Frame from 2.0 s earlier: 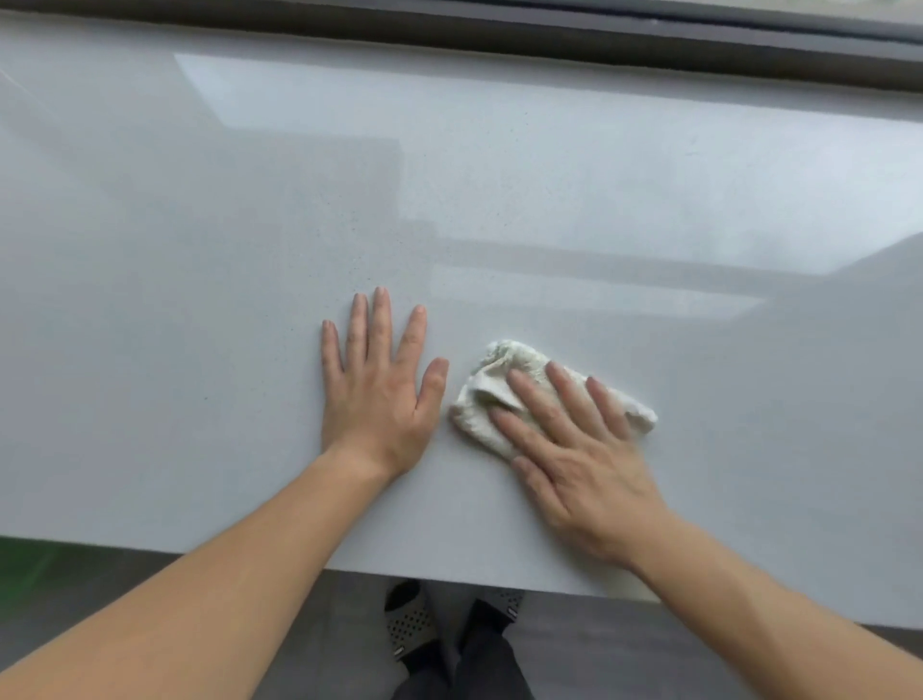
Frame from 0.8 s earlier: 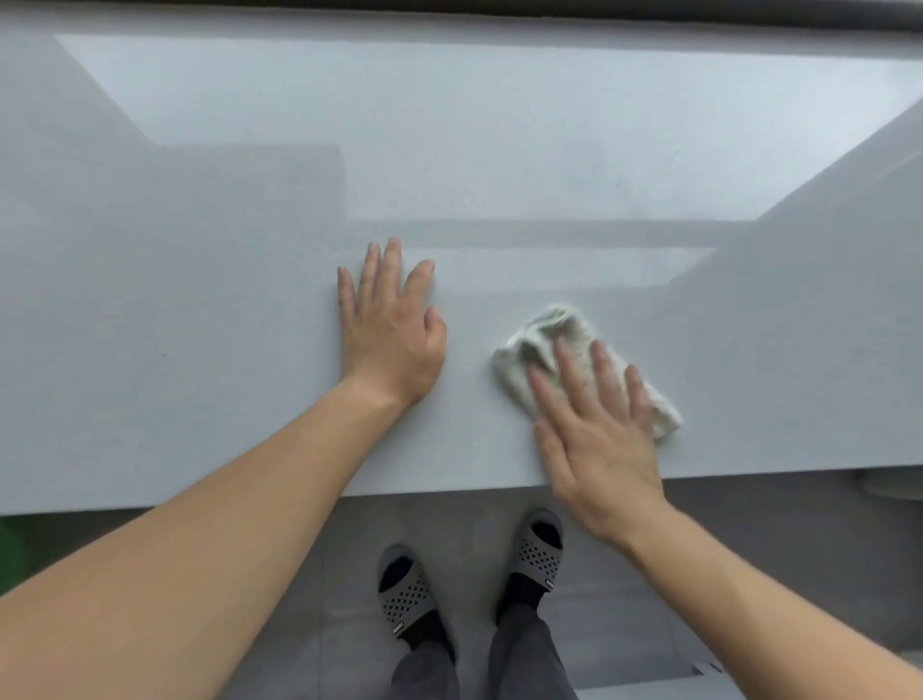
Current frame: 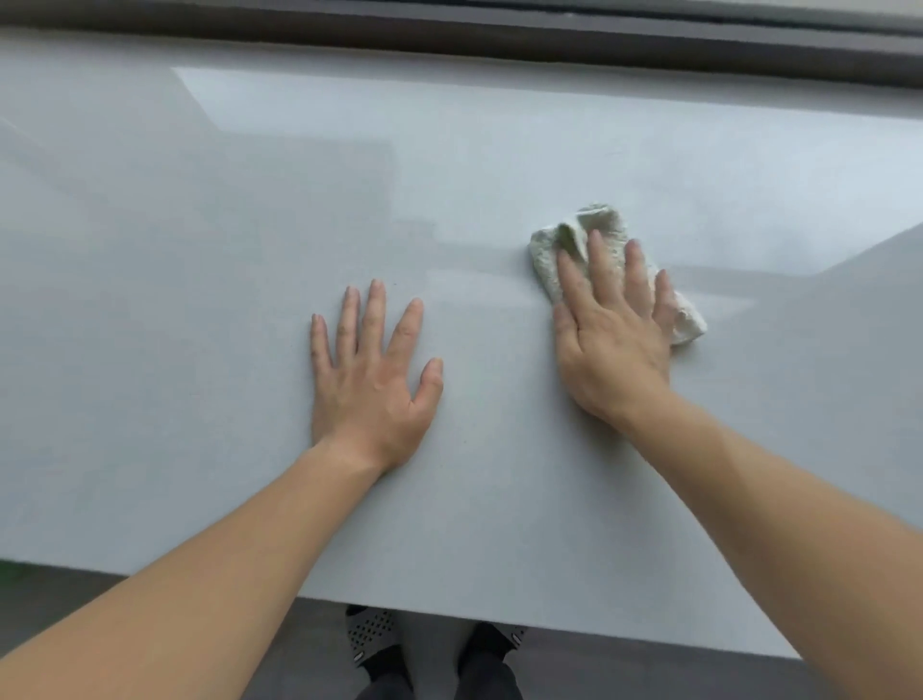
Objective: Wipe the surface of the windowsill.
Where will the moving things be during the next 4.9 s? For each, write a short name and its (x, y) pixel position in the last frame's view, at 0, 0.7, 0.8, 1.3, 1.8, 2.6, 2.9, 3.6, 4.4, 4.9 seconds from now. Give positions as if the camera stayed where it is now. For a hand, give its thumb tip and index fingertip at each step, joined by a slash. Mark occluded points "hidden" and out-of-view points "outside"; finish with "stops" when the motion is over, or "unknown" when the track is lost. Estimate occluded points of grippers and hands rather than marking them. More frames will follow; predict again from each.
white cleaning rag: (609, 277) (646, 135) (642, 122) (684, 109) (655, 179) (716, 291) (728, 293) (666, 498) (815, 515) (798, 405)
left hand: (431, 360)/(410, 299) (515, 210)/(489, 170) (522, 215)/(493, 169) (522, 216)/(493, 163) (523, 215)/(493, 165) (541, 228)/(506, 184) (561, 393)/(529, 345) (568, 425)/(542, 361) (661, 431)/(631, 365) (671, 424)/(640, 358)
right hand: (562, 304)/(564, 252) (613, 155)/(609, 123) (601, 139)/(601, 104) (647, 127)/(650, 93) (617, 213)/(614, 171) (666, 332)/(665, 278) (689, 323)/(674, 281) (628, 555)/(614, 483) (750, 546)/(759, 472) (740, 454)/(739, 386)

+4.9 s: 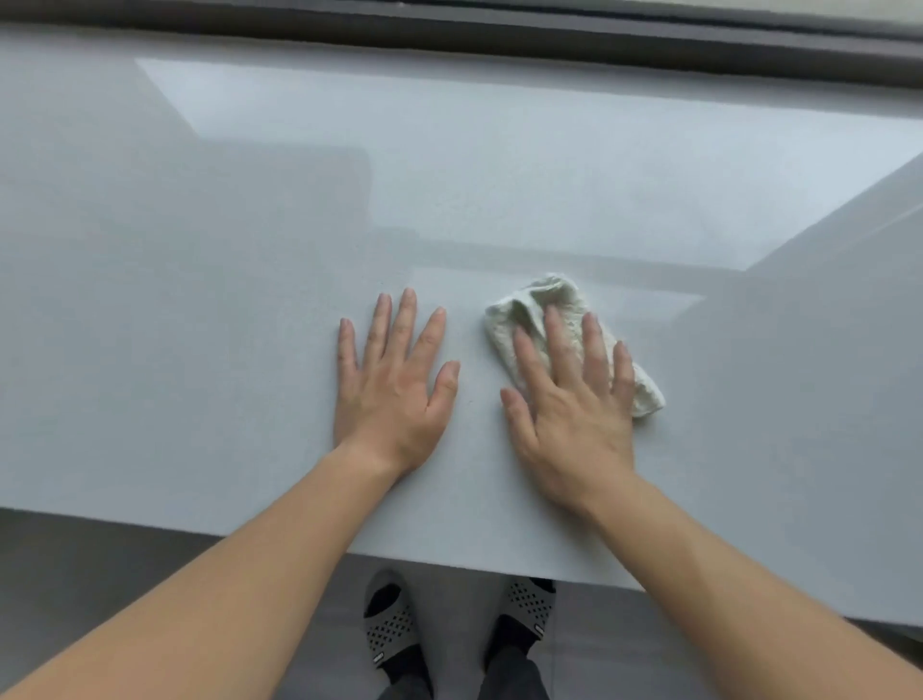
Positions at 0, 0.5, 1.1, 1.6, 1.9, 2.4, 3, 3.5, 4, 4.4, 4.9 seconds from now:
white cleaning rag: (567, 345) (575, 269) (652, 125) (593, 92) (709, 110) (687, 181) (691, 278) (741, 320) (730, 419) (707, 494) (757, 515)
left hand: (448, 361)/(434, 305) (453, 328)/(437, 305) (516, 229)/(493, 181) (517, 237)/(491, 190) (518, 236)/(492, 189) (520, 231)/(494, 183) (550, 280)/(527, 246) (580, 413)/(547, 350) (591, 409)/(560, 358) (583, 412)/(559, 361) (637, 352)/(614, 304)
right hand: (513, 389)/(524, 331) (547, 315)/(531, 271) (624, 145)/(618, 117) (566, 120)/(556, 91) (669, 122)/(677, 92) (642, 213)/(648, 171) (667, 321)/(649, 280) (709, 359)/(690, 313) (689, 453)/(682, 395) (646, 530)/(645, 464) (708, 559)/(682, 496)

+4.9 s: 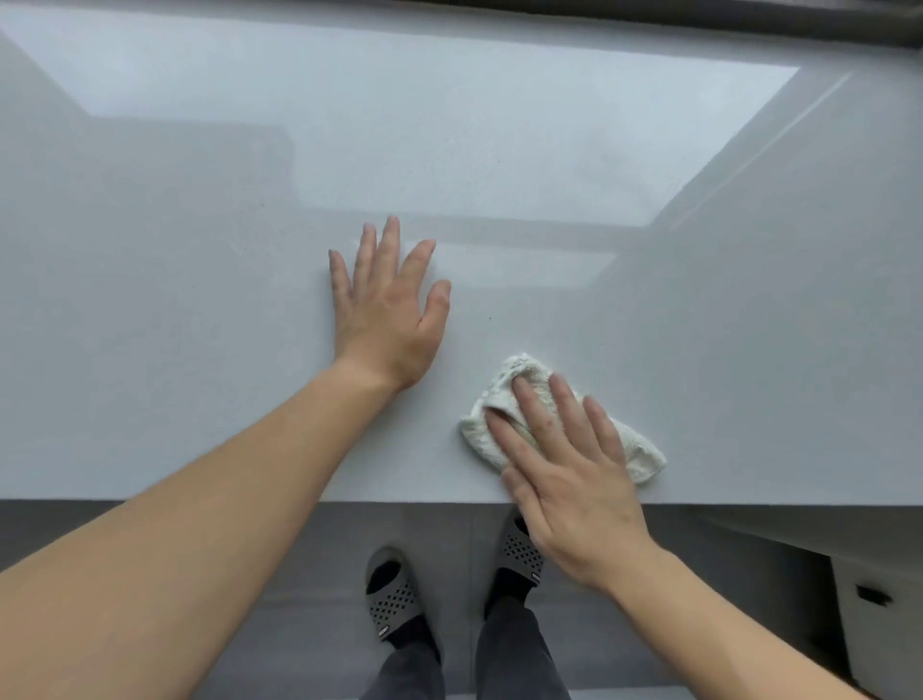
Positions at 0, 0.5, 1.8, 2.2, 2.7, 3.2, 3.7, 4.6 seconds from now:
white cleaning rag: (554, 424) (590, 262) (551, 42) (648, 78) (674, 125) (695, 170) (710, 215) (733, 357)
left hand: (439, 280)/(427, 238) (460, 260)/(434, 210) (508, 149)/(475, 100) (511, 146)/(478, 97) (510, 147)/(478, 102) (596, 237)/(568, 189) (608, 226)/(577, 186) (593, 316)/(571, 262)
right hand: (511, 469)/(493, 415) (558, 295)/(535, 261) (518, 63)/(503, 41) (611, 87)/(607, 57) (646, 152)/(625, 125) (667, 198)/(643, 167) (681, 240)/(655, 211) (697, 393)/(672, 350)

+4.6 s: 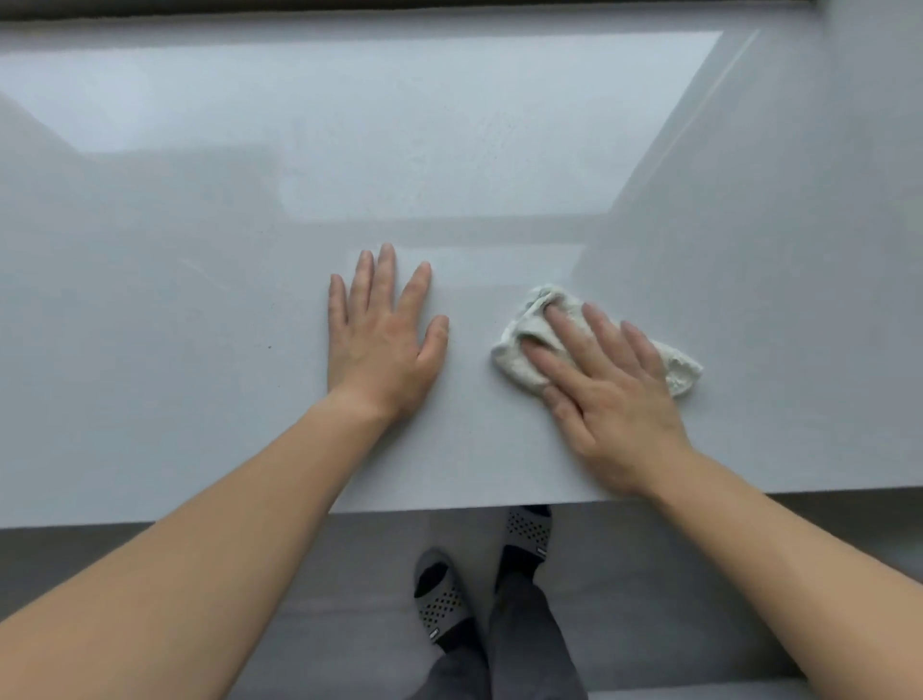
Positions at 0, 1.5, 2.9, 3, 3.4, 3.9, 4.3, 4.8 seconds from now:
white cleaning rag: (586, 348) (637, 200) (707, 47) (686, 72) (709, 113) (752, 187) (755, 307) (885, 358)
left hand: (436, 316)/(418, 262) (507, 262)/(480, 216) (611, 175)/(586, 128) (610, 175)/(585, 128) (610, 172)/(587, 125) (607, 171)/(593, 136) (649, 245)/(636, 213) (645, 278)/(637, 240)
right hand: (549, 388)/(529, 344) (599, 236)/(583, 190) (664, 55)/(661, 26) (648, 96)/(636, 63) (672, 138)/(656, 104) (722, 212)/(697, 178) (723, 344)/(696, 301) (834, 374)/(822, 325)

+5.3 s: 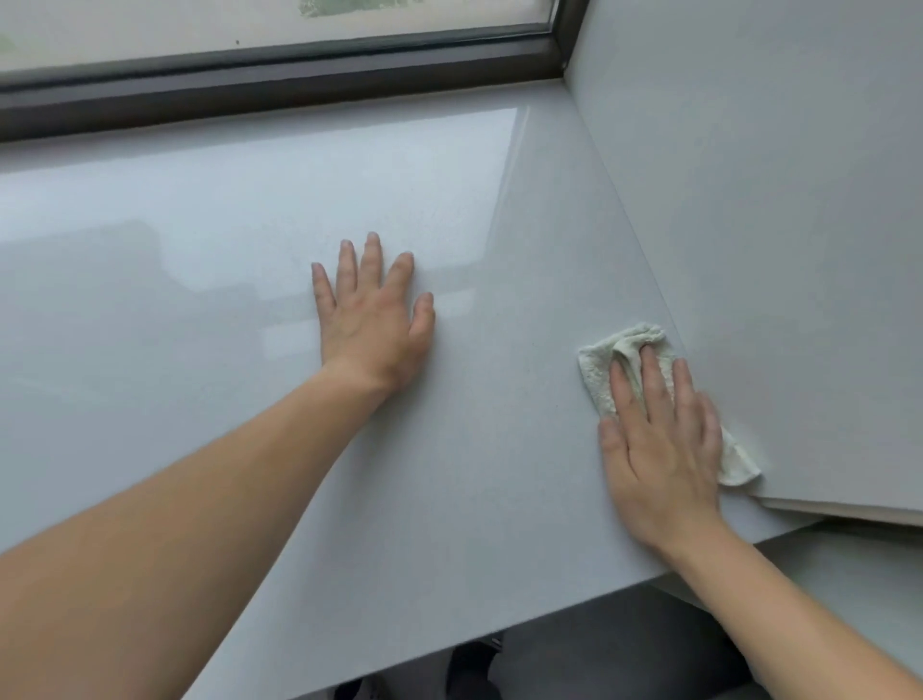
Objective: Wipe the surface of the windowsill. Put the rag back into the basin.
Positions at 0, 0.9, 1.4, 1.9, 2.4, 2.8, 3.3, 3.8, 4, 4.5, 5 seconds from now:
white cleaning rag: (660, 403) (520, 125) (638, 336) (471, 558) (195, 649) outside hidden hidden hidden hidden outside
left hand: (423, 295)/(406, 256) (430, 289)/(405, 238) (430, 295)/(414, 257) (176, 641)/(182, 593) outside outside unknown
right hand: (611, 422)/(618, 367) (490, 136)/(486, 105) (610, 356)/(608, 306) (416, 611)/(415, 539) outside/(160, 669) outside unknown

